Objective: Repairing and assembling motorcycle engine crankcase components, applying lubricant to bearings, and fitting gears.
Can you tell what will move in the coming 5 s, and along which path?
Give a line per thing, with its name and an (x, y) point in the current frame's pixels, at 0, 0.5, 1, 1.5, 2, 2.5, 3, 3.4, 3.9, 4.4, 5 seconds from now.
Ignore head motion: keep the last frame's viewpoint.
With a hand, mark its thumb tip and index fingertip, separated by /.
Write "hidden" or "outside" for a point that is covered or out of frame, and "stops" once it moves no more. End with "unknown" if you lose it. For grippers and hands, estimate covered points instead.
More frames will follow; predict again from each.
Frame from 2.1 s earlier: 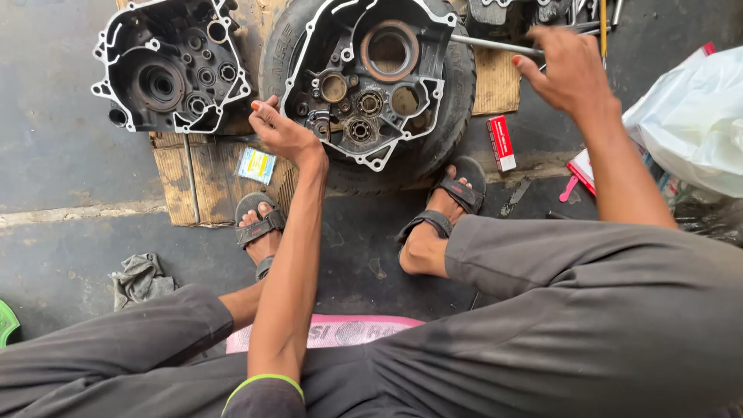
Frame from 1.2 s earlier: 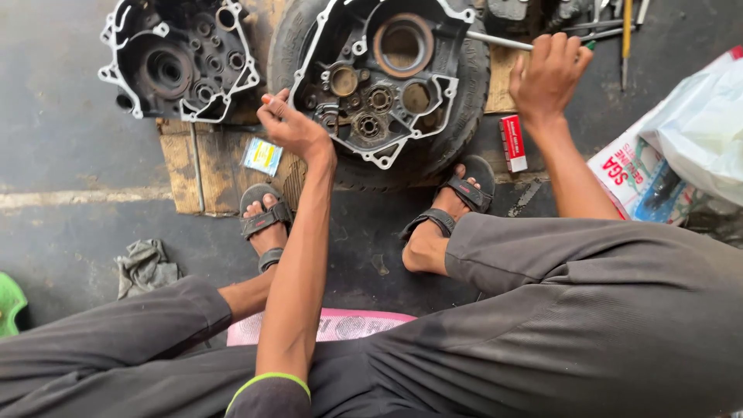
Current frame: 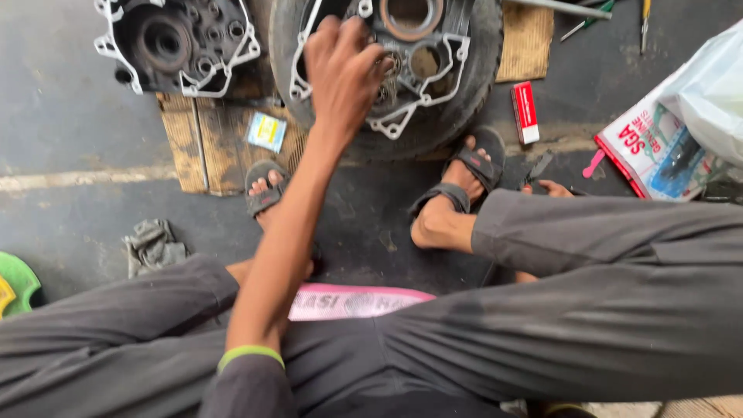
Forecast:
left hand: (385, 61)/(373, 57) (380, 50)/(368, 45) (380, 77)/(370, 74) (352, 60)/(327, 23) (362, 63)/(325, 3) (353, 91)/(331, 6) (333, 81)/outside (363, 84)/outside (366, 89)/outside (375, 81)/(341, 31) (381, 47)/(349, 38)

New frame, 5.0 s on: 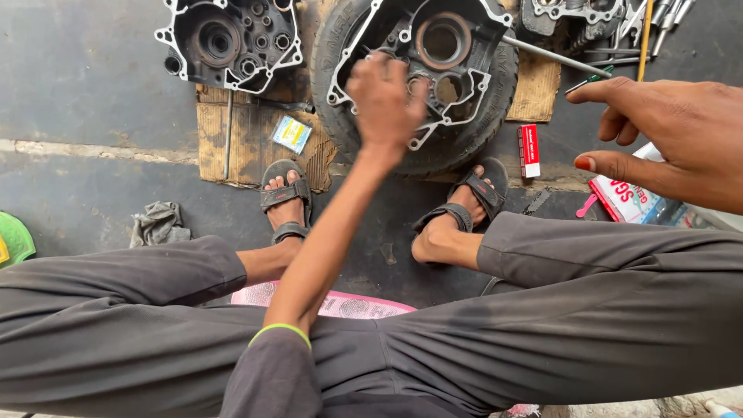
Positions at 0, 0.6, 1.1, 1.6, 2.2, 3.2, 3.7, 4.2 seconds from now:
crankcase half with copper-coloured ring and long stud: (418, 64) (418, 64) (418, 64) (418, 64) (421, 56) (334, 67) (340, 139) (303, 136)
left hand: (427, 81)/(399, 69) (430, 130)/(402, 82) (444, 127)/(411, 83) (511, 81)/(526, 50) (546, 52)/(540, 53) (418, 10)/(414, 23) (442, 66)/(425, 71) (382, 17)/(366, 20)
right hand: (583, 168)/(585, 96) (577, 160)/(582, 90) (573, 166)/(572, 100) (581, 164)/(580, 90) (576, 173)/(577, 101) (541, 77)/(571, 44) (429, 37)/(436, 38) (447, 142)/(455, 126)

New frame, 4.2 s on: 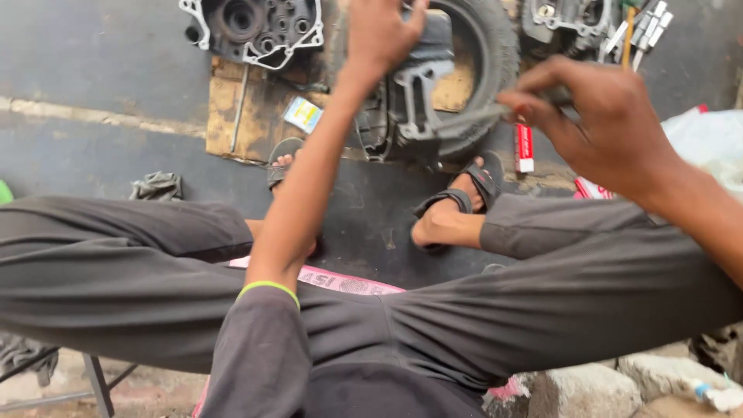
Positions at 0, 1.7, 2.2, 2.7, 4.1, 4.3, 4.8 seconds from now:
crankcase half with copper-coloured ring and long stud: (404, 79) (378, 84) (395, 95) (398, 85) (383, 94) (389, 85) (399, 97)
right hand: (516, 103)/(521, 91) (505, 156)/(491, 127) (495, 145)/(514, 144) (486, 151)/(508, 160) (519, 108)/(530, 84) (556, 132)/(519, 150) (415, 231)/(461, 233)

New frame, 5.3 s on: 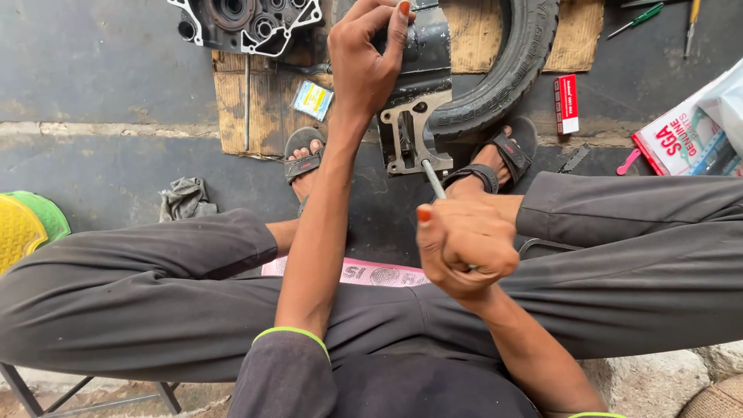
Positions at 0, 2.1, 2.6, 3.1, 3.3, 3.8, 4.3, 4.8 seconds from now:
crankcase half with copper-coloured ring and long stud: (409, 84) hidden hidden (404, 76) (401, 76) (388, 79) (379, 72) (369, 66)
right hand: (418, 211)/(458, 262) (465, 156)/(465, 122) (404, 191)/(418, 153) (386, 201)/(387, 189) (434, 165)/(450, 172) (493, 199)/(510, 175) (512, 130)/(515, 183) (559, 99)/(541, 140)

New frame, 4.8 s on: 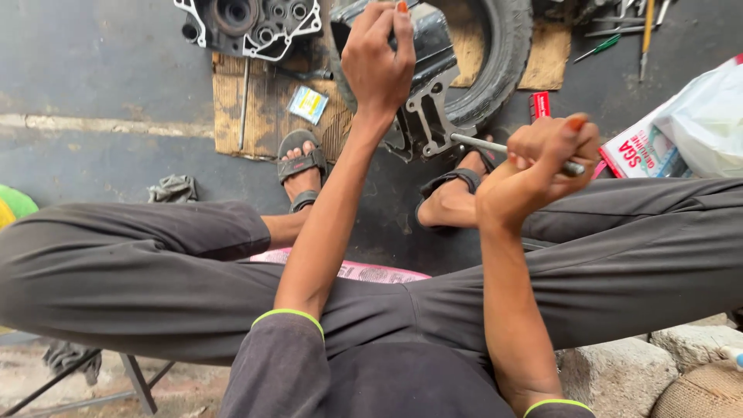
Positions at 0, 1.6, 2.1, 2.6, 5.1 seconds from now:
crankcase half with copper-coloured ring and long stud: (406, 75) (464, 55) (469, 47) (463, 37) hidden
black crankcase half with bearings, stud and lever: (251, 23) (305, 10) hidden hidden (157, 54)
left hand: (400, 12)/(403, 15) (256, 67)/(248, 66) unknown
right hand: (576, 120)/(551, 158) (703, 47)/(678, 100) (707, 42)/(681, 96) outside/(667, 97) unknown

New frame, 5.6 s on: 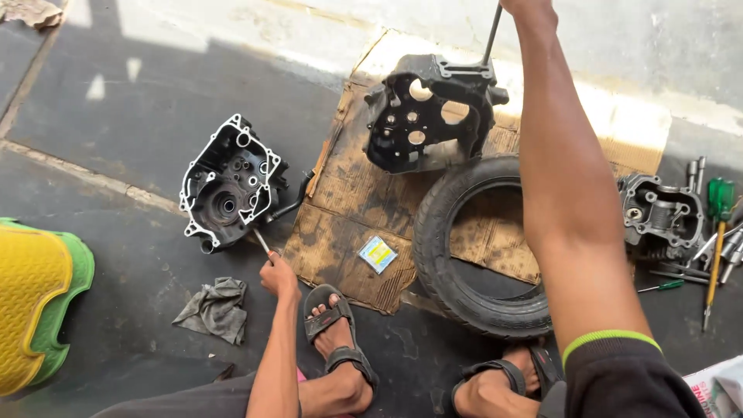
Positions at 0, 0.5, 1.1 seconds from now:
black crankcase half with bearings, stud and lever: (232, 183) (238, 184) (300, 176)
left hand: (270, 250)/(284, 264) (277, 251)/(288, 270) (301, 258)/(301, 273)

